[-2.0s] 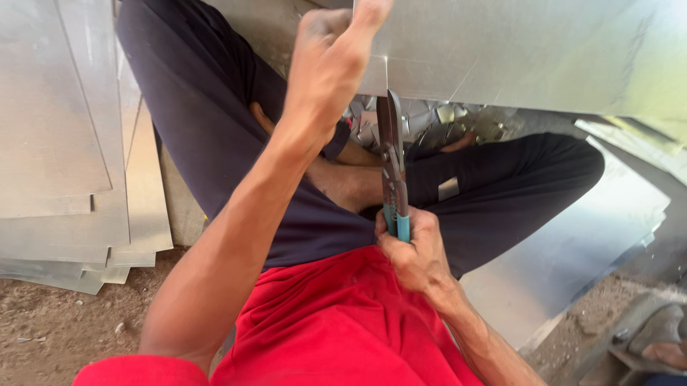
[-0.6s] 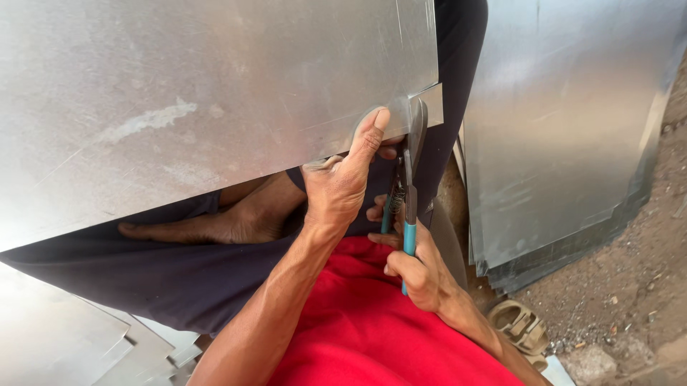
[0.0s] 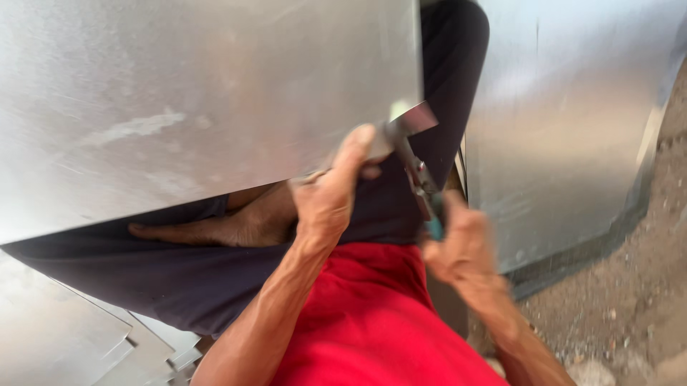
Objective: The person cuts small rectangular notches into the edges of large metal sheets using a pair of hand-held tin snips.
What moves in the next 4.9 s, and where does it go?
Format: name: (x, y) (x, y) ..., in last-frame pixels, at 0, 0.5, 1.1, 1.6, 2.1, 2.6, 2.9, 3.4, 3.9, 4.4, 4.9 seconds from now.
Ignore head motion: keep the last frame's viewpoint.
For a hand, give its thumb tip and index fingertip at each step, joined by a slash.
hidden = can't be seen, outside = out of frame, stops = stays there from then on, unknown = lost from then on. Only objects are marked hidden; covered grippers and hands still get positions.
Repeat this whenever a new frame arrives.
tin snips with teal handles: (419, 180) (424, 187) (397, 188) (397, 180) (415, 196) (419, 173) (414, 168) (425, 166) stops
large metal sheet: (209, 96) (183, 112) (382, 43) (359, 54) (369, 55) (232, 65) (235, 71) (203, 64) (123, 36) (21, 276) outside
left hand: (364, 132)/(363, 121) (266, 184)/(280, 160) (286, 165)/(293, 152) (285, 170)/(291, 160) (250, 106)/(276, 151) (396, 93)/(396, 83) (392, 93)/(394, 83) (358, 102)/(357, 98) (181, 104)/(199, 116) (143, 326)/(157, 319) outside
right hand: (427, 227)/(427, 212) (429, 244)/(425, 238) (389, 277)/(359, 232) (379, 261)/(368, 251) (415, 263)/(404, 252) (406, 239)/(387, 192) (403, 231)/(387, 190) (469, 205)/(472, 187) (437, 79)/(434, 58) (221, 238)/(239, 238) (148, 309)/(148, 294)

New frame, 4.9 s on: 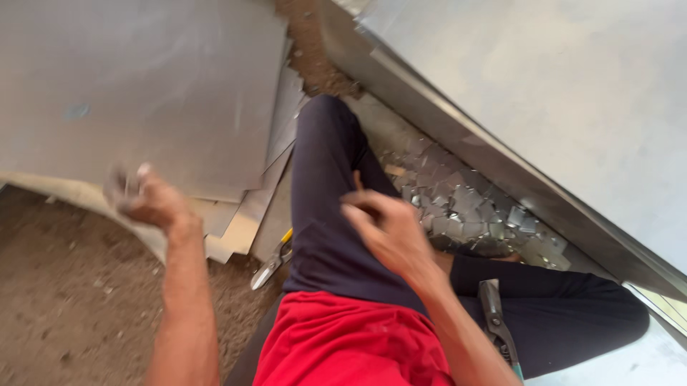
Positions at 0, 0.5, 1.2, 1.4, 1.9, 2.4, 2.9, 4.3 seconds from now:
tin snips with teal handles: (498, 330) (510, 318) (480, 294) (474, 278) (483, 277) (487, 274) (521, 331) (519, 316)
large metal sheet: (134, 91) (327, 95) stops
large metal sheet: (558, 96) (600, 133) (646, 173) (634, 182) (620, 192) (643, 193) (467, 134) (474, 129)
right hand: (355, 211)/(354, 201) (506, 383)/(539, 382) (484, 354)/(466, 310) (476, 334)/(455, 284) (480, 322)/(467, 294) (476, 317)/(474, 317) (511, 367)/(503, 326) (528, 360)/(525, 351)

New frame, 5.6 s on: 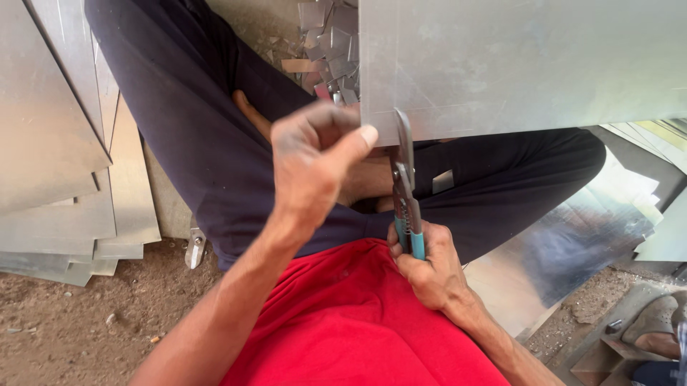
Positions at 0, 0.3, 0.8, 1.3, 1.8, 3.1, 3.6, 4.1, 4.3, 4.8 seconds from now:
tin snips with teal handles: (406, 191) (409, 191) (480, 244) (488, 229) (464, 244) (469, 222) (466, 221) (460, 213) stops
large metal sheet: (521, 64) (545, 67) (425, 57) (434, 58) (498, 23) outside outside outside outside outside
left hand: (369, 121)/(371, 117) (397, 7)/(372, 75) (516, 168)/(512, 165) (520, 175)/(518, 170) (564, 177)/(540, 150) (310, 88)/(304, 77) (331, 87)/(312, 79) (402, 109)/(382, 103) (417, 112)/(398, 106) (439, 134)/(420, 129)
right hand: (402, 257)/(395, 250) (409, 258)/(404, 257) (453, 298)/(441, 247) (457, 277)/(447, 257) (451, 276)/(453, 267) (461, 261)/(436, 253) (455, 259)/(434, 251) (451, 256)/(431, 249) (446, 256)/(425, 250) (445, 256)/(424, 250)

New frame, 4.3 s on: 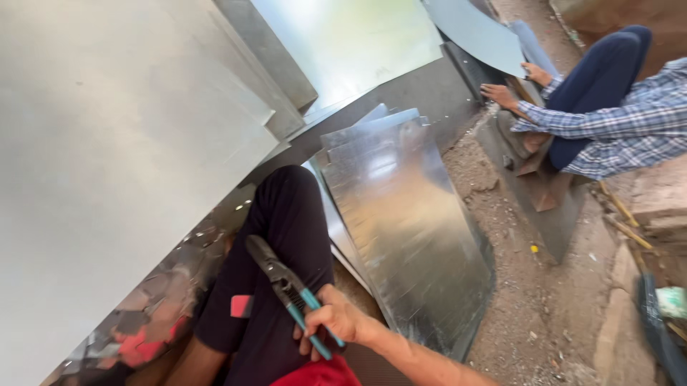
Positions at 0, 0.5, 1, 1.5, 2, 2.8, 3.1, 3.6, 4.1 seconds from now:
tin snips with teal handles: (290, 292) (290, 290) (290, 294) (289, 290) (421, 199) (334, 273) (333, 264) (259, 330) (256, 323)
large metal sheet: (107, 155) (109, 164) (117, 160) (113, 161) (67, 166) (109, 154) (107, 195) (86, 256) (83, 274)
left hand: (176, 288)/(167, 296) (204, 281)/(196, 288) (227, 264)/(221, 271) (243, 267)/(239, 273) (233, 262)/(230, 267) (238, 273)/(237, 278) (177, 319)/(190, 314) outside/(133, 367) outside/(134, 373)
right hand: (312, 325)/(303, 336) (313, 325)/(303, 336) (313, 330)/(304, 339) (314, 323)/(304, 333) (417, 214)/(405, 209) (342, 322)/(341, 318) (347, 317)/(336, 313) (310, 377)/(270, 348) (302, 364)/(289, 359)

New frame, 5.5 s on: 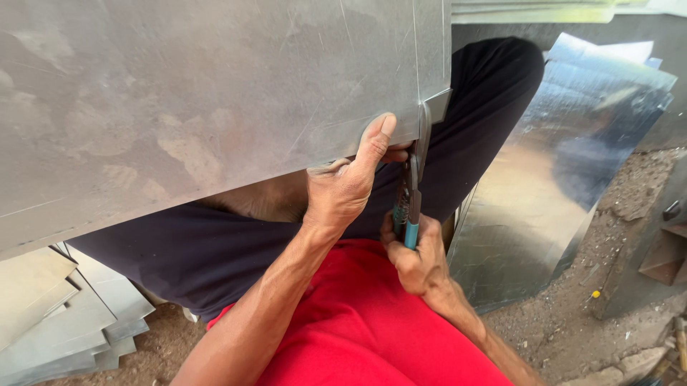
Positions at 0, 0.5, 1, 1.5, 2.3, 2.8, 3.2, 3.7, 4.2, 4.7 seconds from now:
tin snips with teal handles: (413, 184) (429, 204) (362, 220) (285, 227) (295, 226) (425, 220) (427, 200) (412, 212) (424, 260) (424, 260)
large metal sheet: (220, 96) (164, 98) (329, 45) (322, 55) (332, 66) (240, 87) (239, 85) (189, 78) (163, 28) (409, 47)
left hand: (386, 130)/(388, 118) (374, 142)/(360, 127) (156, 190)/(157, 177) (212, 180)/(217, 168) (139, 91)/(177, 147) (395, 141)/(400, 138) (406, 143)/(409, 135) (396, 134)/(387, 151) (315, 191)/(300, 165) (391, 194)/(360, 216)
right hand: (398, 244)/(393, 237) (424, 250)/(421, 243) (384, 271)/(371, 262) (332, 293)/(300, 236) (341, 271)/(341, 269) (406, 282)/(388, 233) (411, 269)/(396, 238) (424, 250)/(429, 238) (423, 165)/(416, 160) (477, 282)/(470, 281)

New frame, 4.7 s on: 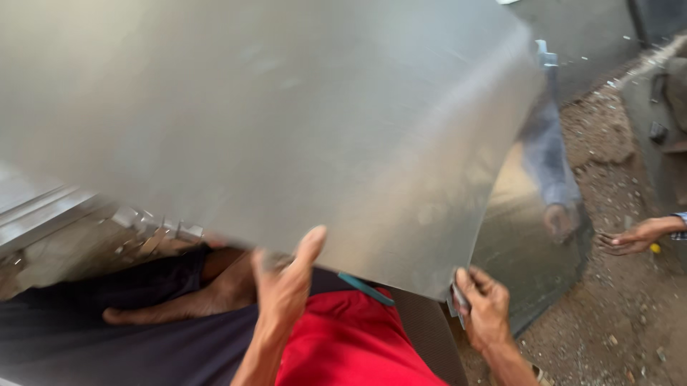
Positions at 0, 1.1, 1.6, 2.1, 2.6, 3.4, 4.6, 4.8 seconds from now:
tin snips with teal handles: (363, 286) (339, 250) (340, 266) (213, 298) (186, 283) (272, 259) (369, 225) (355, 227)
large metal sheet: (279, 123) (486, 145) (486, 145) hidden hidden hidden hidden hidden
large metal sheet: hidden (134, 103) (125, 127) (147, 135) (154, 151) (122, 191) (148, 191) (141, 196)
left hand: (315, 235)/(299, 265) outside (46, 299)/(68, 293) (119, 282)/(129, 268) (116, 284)/(126, 270) (125, 246)/(169, 251) (307, 154)/(307, 159) (223, 215)/(223, 206)
right hand: (457, 274)/(452, 275) (397, 284)/(398, 244) (377, 282)/(365, 279) (294, 325)/(268, 299) (272, 314)/(257, 301) (339, 288)/(316, 274) (392, 267)/(390, 263) (388, 265)/(390, 263)

